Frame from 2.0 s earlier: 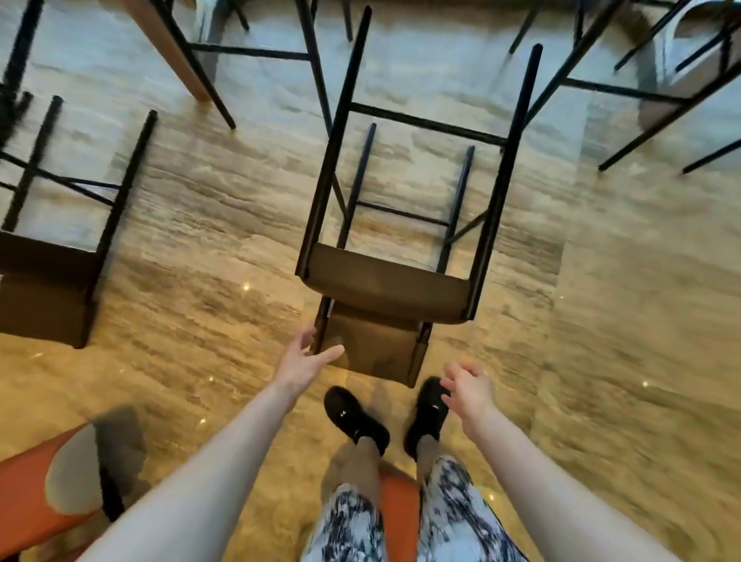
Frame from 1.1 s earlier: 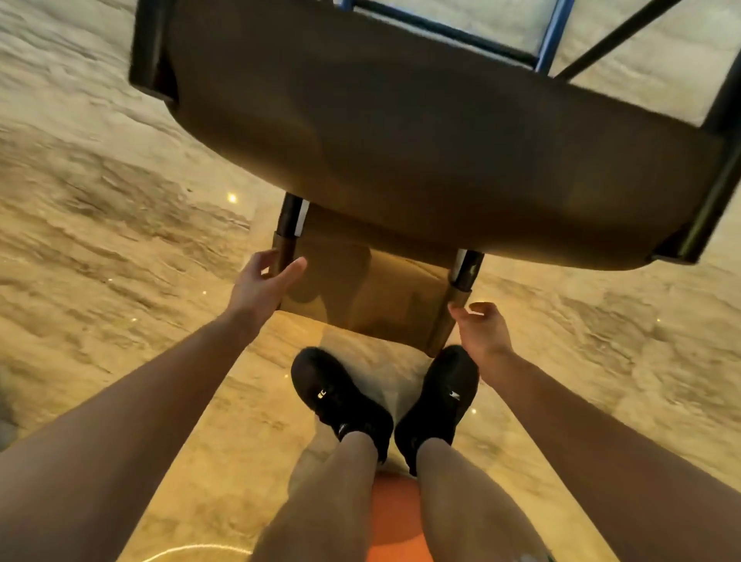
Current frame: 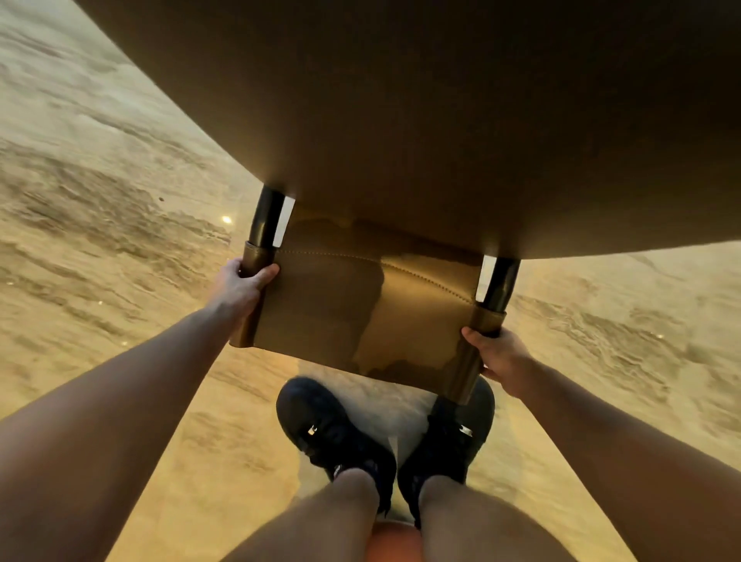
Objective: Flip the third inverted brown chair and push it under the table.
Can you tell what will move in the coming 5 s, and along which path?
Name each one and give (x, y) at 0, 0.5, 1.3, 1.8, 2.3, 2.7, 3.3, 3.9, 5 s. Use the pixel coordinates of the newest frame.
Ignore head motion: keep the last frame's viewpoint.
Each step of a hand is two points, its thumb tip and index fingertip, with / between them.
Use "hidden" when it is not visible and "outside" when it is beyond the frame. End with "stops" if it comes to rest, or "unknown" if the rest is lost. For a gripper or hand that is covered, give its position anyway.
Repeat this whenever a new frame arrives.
brown high chair with black legs: (399, 197) (489, 111) hidden hidden hidden hidden hidden hidden hidden
left hand: (274, 264)/(261, 263) (224, 227)/(199, 243) unknown
right hand: (465, 326)/(468, 327) (623, 357)/(624, 361) unknown

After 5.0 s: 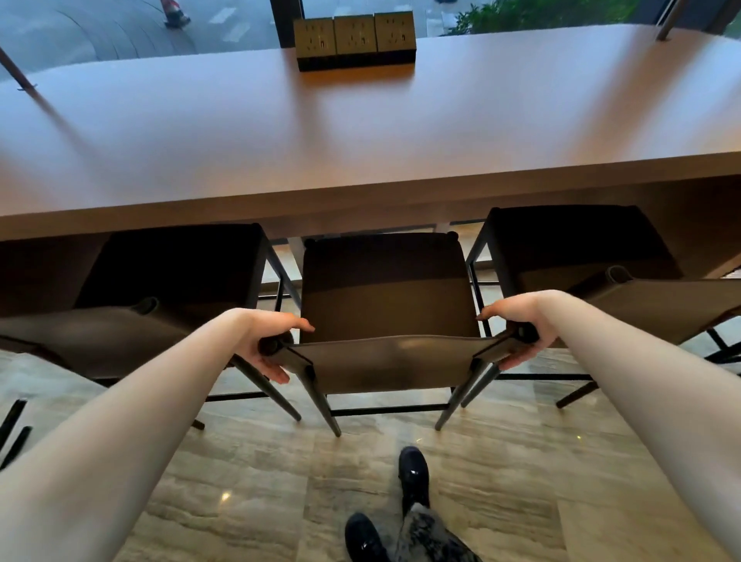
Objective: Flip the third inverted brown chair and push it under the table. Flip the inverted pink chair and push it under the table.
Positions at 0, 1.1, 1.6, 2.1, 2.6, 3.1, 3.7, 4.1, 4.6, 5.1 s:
brown high chair with black legs: (390, 324) hidden hidden (392, 288) (392, 292) (387, 295) (387, 295) (387, 295) hidden hidden

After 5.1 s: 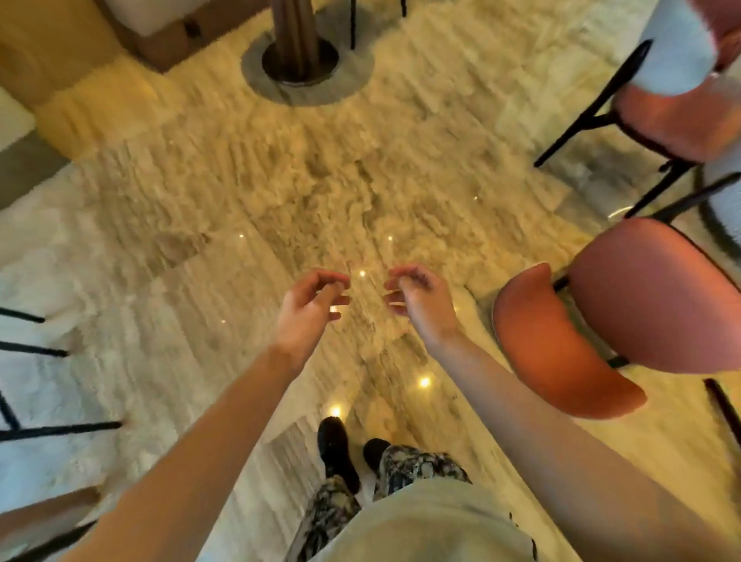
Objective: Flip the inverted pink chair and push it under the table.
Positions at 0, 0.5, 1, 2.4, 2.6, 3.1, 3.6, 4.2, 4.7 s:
pink chair with curved backrest: (625, 313) (625, 313) (625, 313) (625, 313) (625, 313) (625, 313) (547, 348) (604, 325) (699, 289)
left hand: (339, 281)/(350, 280) (472, 283)/(480, 286) (594, 341)/(587, 328) (560, 315)/(540, 310) (545, 324)/(531, 325) (518, 328)/(500, 325) (514, 325)/(506, 329) (552, 311)/(539, 313) (633, 277)/(613, 279)
right hand: (406, 282)/(393, 276) (522, 332)/(518, 320) (633, 416)/(634, 406) (608, 382)/(613, 392) (582, 384)/(588, 394) (542, 385)/(538, 397) (543, 383)/(543, 384) (592, 375)/(585, 382) (698, 352)/(687, 366)

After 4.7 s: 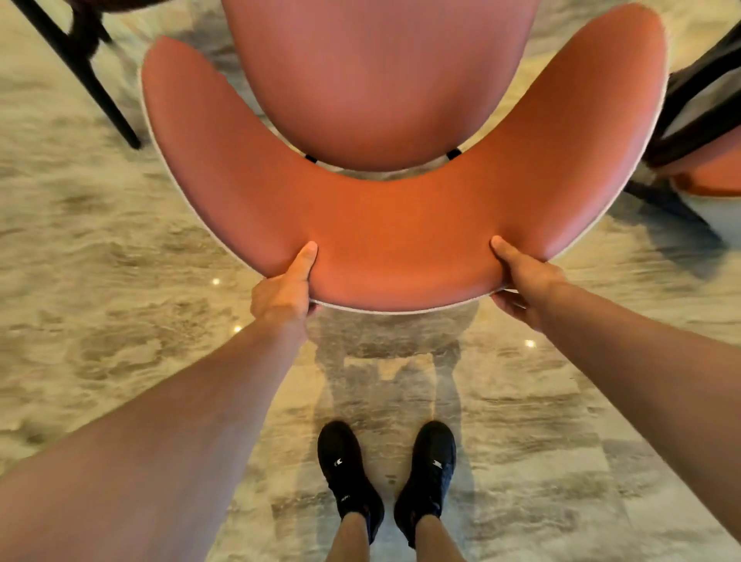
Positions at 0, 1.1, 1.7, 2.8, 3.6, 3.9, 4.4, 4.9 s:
pink chair with curved backrest: (388, 156) outside outside outside (399, 34) (397, 45) (388, 70) (389, 100)
left hand: (314, 241)/(303, 267) outside outside outside outside outside outside outside
right hand: (489, 236)/(498, 254) outside outside outside outside outside outside outside

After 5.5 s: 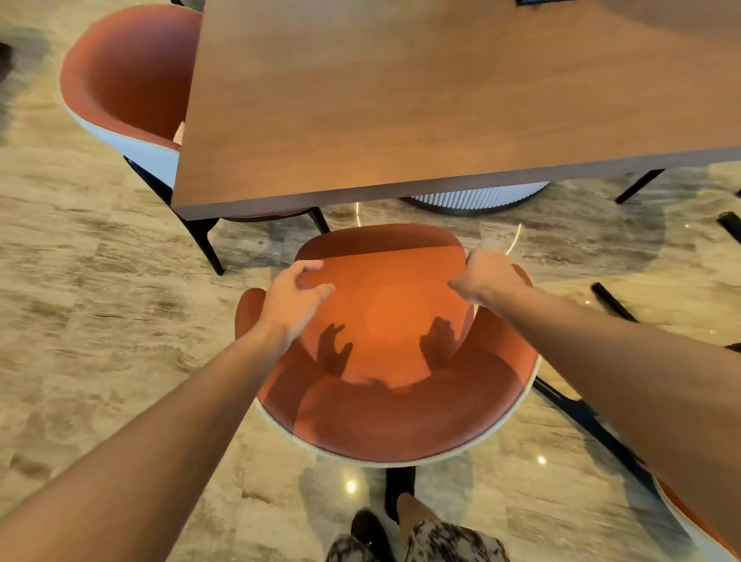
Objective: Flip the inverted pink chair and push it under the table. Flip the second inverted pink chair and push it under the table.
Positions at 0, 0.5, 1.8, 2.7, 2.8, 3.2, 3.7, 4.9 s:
pink chair with curved backrest: (683, 492) (683, 492) (683, 492) (683, 492) (683, 492) (683, 492) (683, 492) (719, 437)
left hand: (333, 283)/(327, 264) (404, 377)/(420, 366) unknown
right hand: (456, 282)/(464, 287) (474, 403)/(462, 390) unknown

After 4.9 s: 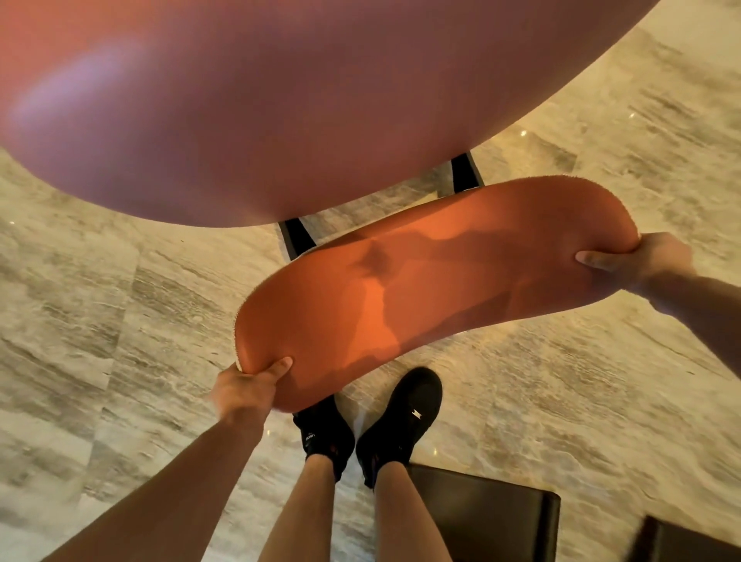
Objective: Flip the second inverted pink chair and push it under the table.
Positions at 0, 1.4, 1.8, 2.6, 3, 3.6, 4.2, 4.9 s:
pink chair with curved backrest: (370, 191) outside hidden hidden hidden hidden hidden hidden

